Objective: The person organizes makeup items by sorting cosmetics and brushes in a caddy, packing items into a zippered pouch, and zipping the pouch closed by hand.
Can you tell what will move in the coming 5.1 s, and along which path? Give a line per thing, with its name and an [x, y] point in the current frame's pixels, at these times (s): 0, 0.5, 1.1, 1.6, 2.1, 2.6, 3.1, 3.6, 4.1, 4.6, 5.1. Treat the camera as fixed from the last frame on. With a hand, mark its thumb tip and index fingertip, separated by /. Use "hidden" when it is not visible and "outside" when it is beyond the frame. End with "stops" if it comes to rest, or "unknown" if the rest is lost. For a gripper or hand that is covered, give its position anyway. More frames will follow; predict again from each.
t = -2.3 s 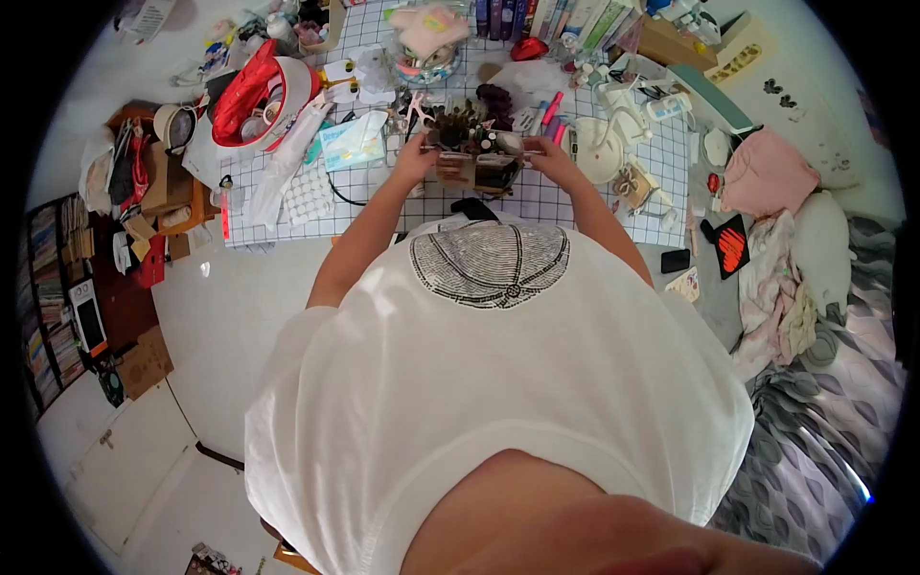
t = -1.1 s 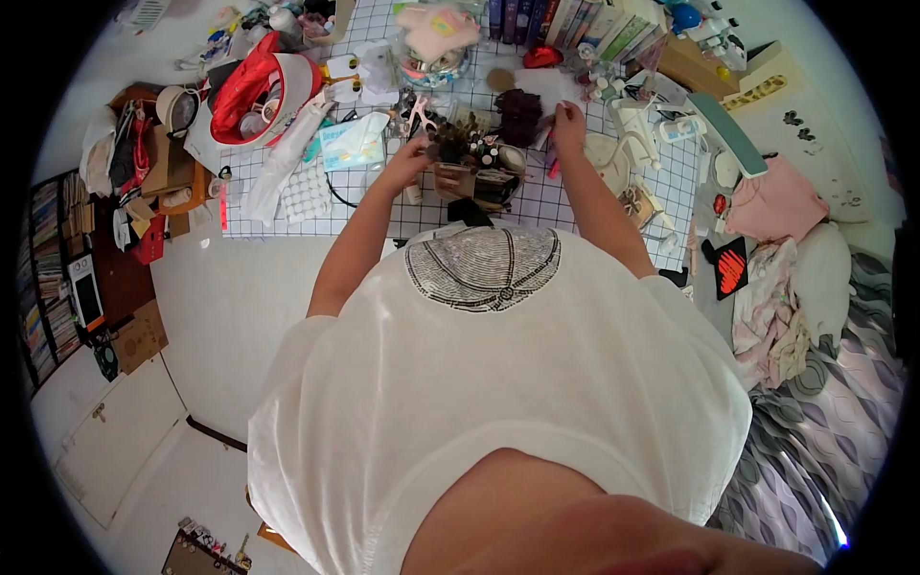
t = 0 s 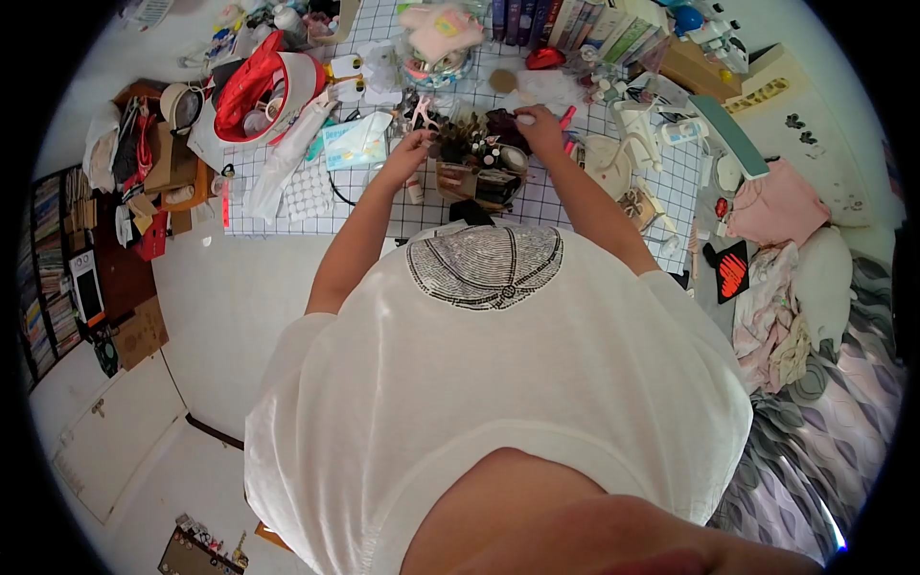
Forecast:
left hand: [427, 150]/[435, 136] [427, 147]/[432, 134] [426, 144]/[433, 134] [432, 153]/[438, 137] [453, 191]/[459, 155] [456, 184]/[439, 162] [447, 183]/[438, 166] [466, 199]/[455, 196] [461, 192]/[461, 181] [446, 189]/[441, 177] [447, 192]/[447, 177]
right hand: [514, 120]/[518, 111] [510, 122]/[517, 97] [562, 99]/[582, 88] [530, 130]/[535, 114] [545, 143]/[547, 135] [542, 170]/[542, 162] [528, 180]/[536, 166] [539, 195]/[541, 185] [492, 203]/[497, 189] [473, 190]/[477, 176] [460, 191]/[458, 178]

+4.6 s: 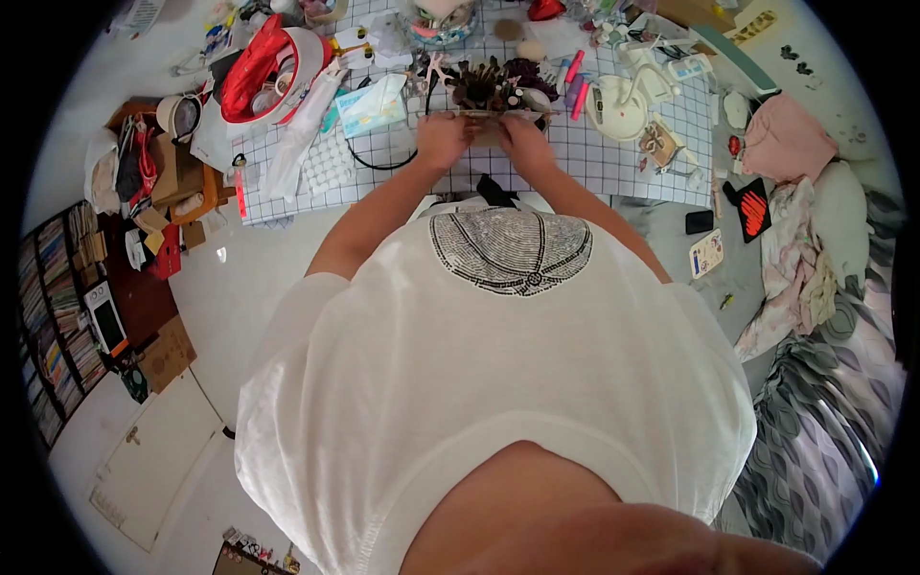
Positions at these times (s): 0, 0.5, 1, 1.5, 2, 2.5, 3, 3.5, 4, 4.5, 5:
pink cosmetic tube: [579, 101] [579, 101] [579, 101] [579, 101] [579, 101] [579, 101] [579, 101] [579, 101] [585, 90] [595, 91] [504, 123]
left hand: [472, 136]/[466, 126] [474, 139]/[471, 125] [469, 145]/[466, 130] [476, 139]/[468, 126] [472, 137]/[467, 122] [478, 137]/[468, 121] [478, 139]/[466, 123] [463, 118]/[456, 100] [462, 112]/[455, 108] [460, 111]/[456, 97] [453, 108]/[445, 103]
right hand: [500, 132]/[502, 119] [487, 135]/[483, 123] [482, 137]/[470, 118] [502, 139]/[497, 130] [487, 135]/[486, 126] [488, 141]/[488, 132] [555, 132]/[555, 122] [556, 125]/[563, 114] [570, 116]/[578, 103] [610, 93]/[611, 87] [504, 127]/[505, 119]

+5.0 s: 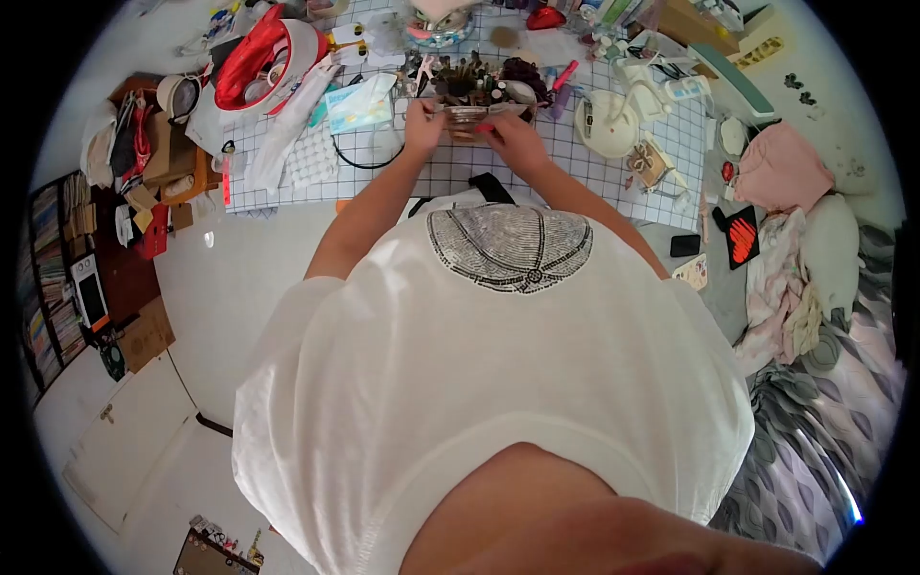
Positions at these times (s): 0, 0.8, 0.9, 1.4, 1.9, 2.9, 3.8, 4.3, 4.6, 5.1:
pink cosmetic tube: [484, 129] [471, 118] stops
pink cosmetic tube: [565, 75] [565, 75] [565, 75] [570, 60] [562, 77] [489, 132] [475, 126] [478, 125] hidden hidden
light blue cosmetic tube: [551, 78] [551, 78] [551, 78] [554, 71] [577, 77] [500, 115] [486, 139] hidden hidden hidden
left hand: [439, 112]/[432, 106] [475, 125]/[472, 115] [475, 124]/[472, 115] [473, 128]/[466, 121] [475, 128]/[468, 117] [475, 125]/[474, 115] [481, 136]/[476, 114] [484, 135]/[479, 114] stops
right hand: [486, 134]/[488, 126] [548, 110]/[549, 94] [564, 100]/[564, 89] [551, 85]/[568, 74] [564, 87]/[575, 85] [501, 130]/[506, 116] [504, 148]/[500, 134] [487, 136]/[487, 120] [514, 122]/[515, 110] [580, 110]/[586, 97]

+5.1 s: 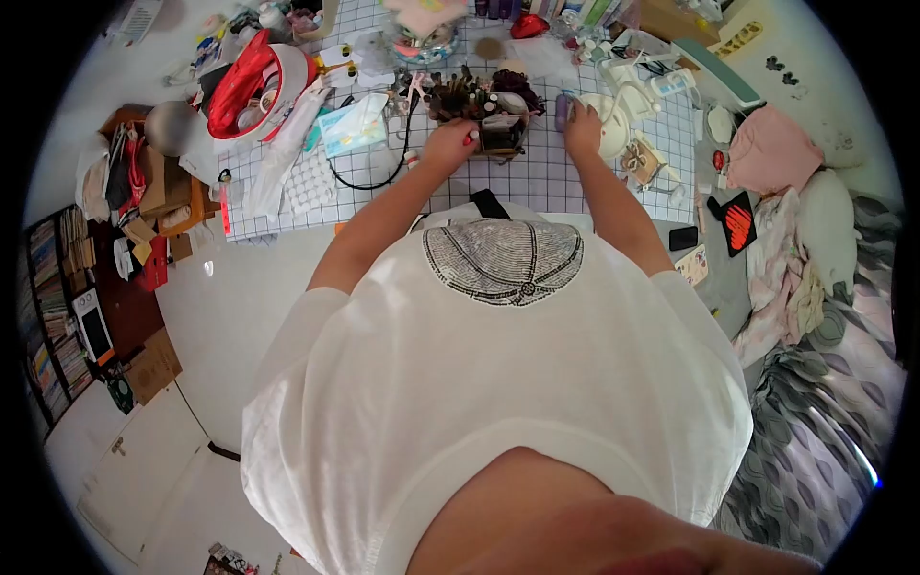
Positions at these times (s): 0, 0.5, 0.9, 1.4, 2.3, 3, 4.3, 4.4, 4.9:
slim white cosmetic tube: hidden hidden hidden [495, 85] [497, 85] [519, 96] [518, 116] [508, 130] [476, 144]
right hand: [571, 116]/[575, 102] [573, 109]/[573, 104] [545, 80]/[545, 77] [504, 78]/[503, 73] [506, 79]/[507, 75] [537, 87]/[542, 85] [540, 103]/[539, 102] [525, 118]/[527, 117] [474, 153]/[473, 147]

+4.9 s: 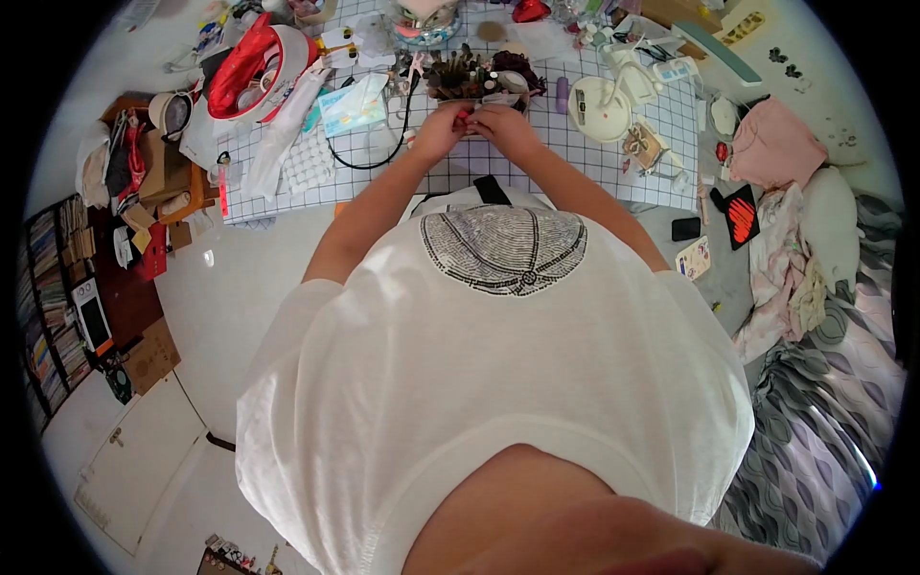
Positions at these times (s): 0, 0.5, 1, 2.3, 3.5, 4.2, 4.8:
purple cosmetic bottle: [562, 95] [562, 95] [562, 89] [471, 103] [470, 94] [465, 97] [458, 91]
left hand: [469, 129]/[471, 108] [469, 127]/[471, 105] [447, 119]/[450, 110] [445, 115]/[452, 106] [457, 91]/[462, 73] [442, 98]/[442, 81] [445, 98]/[448, 74]
right hand: [474, 130]/[473, 124] [483, 123]/[481, 114] [550, 105]/[559, 89] [479, 112]/[482, 92] [475, 101]/[478, 85] [472, 101]/[474, 85] [459, 98]/[459, 80]

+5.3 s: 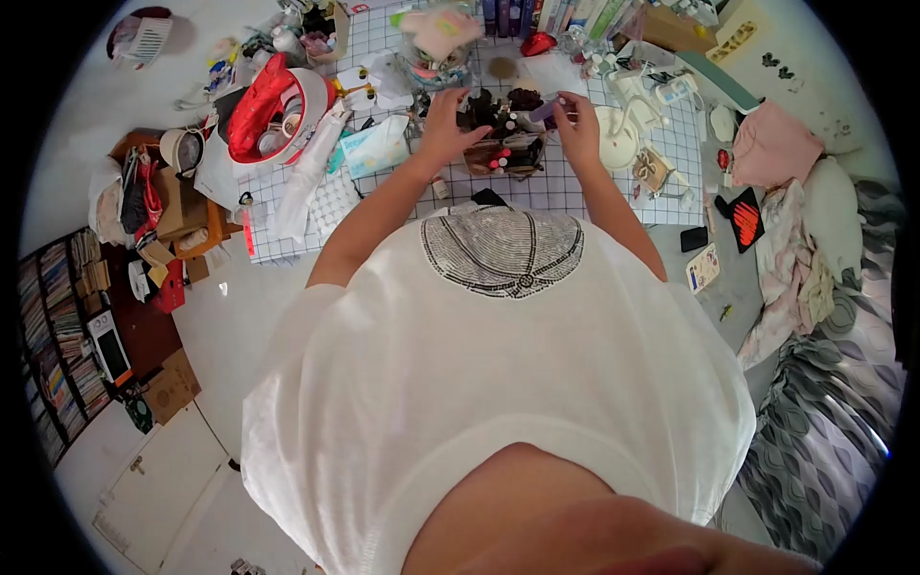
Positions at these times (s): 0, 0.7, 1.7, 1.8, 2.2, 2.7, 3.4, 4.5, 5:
clear makeup caddy with brushes: [503, 141] [507, 141] [498, 144] [498, 144] [498, 144] [498, 146] [500, 147] [430, 130] [402, 92]
purple cosmetic bottle: [545, 111] [534, 103] [507, 141] [495, 149] stops
left hand: [487, 126]/[471, 93] [489, 134]/[500, 125] [445, 117]/[445, 110] [438, 121]/[438, 116] [438, 131]/[443, 130] [441, 138]/[446, 137] [469, 163]/[465, 150] [400, 150]/[401, 130] [375, 117]/[373, 97]
right hand: [555, 106]/[560, 95] [549, 103]/[553, 91] [521, 140]/[523, 127] [506, 154]/[507, 140] [509, 153]/[505, 139] [538, 147]/[542, 133] [537, 165]/[540, 144] [476, 146]/[467, 125] [491, 72]/[488, 71]

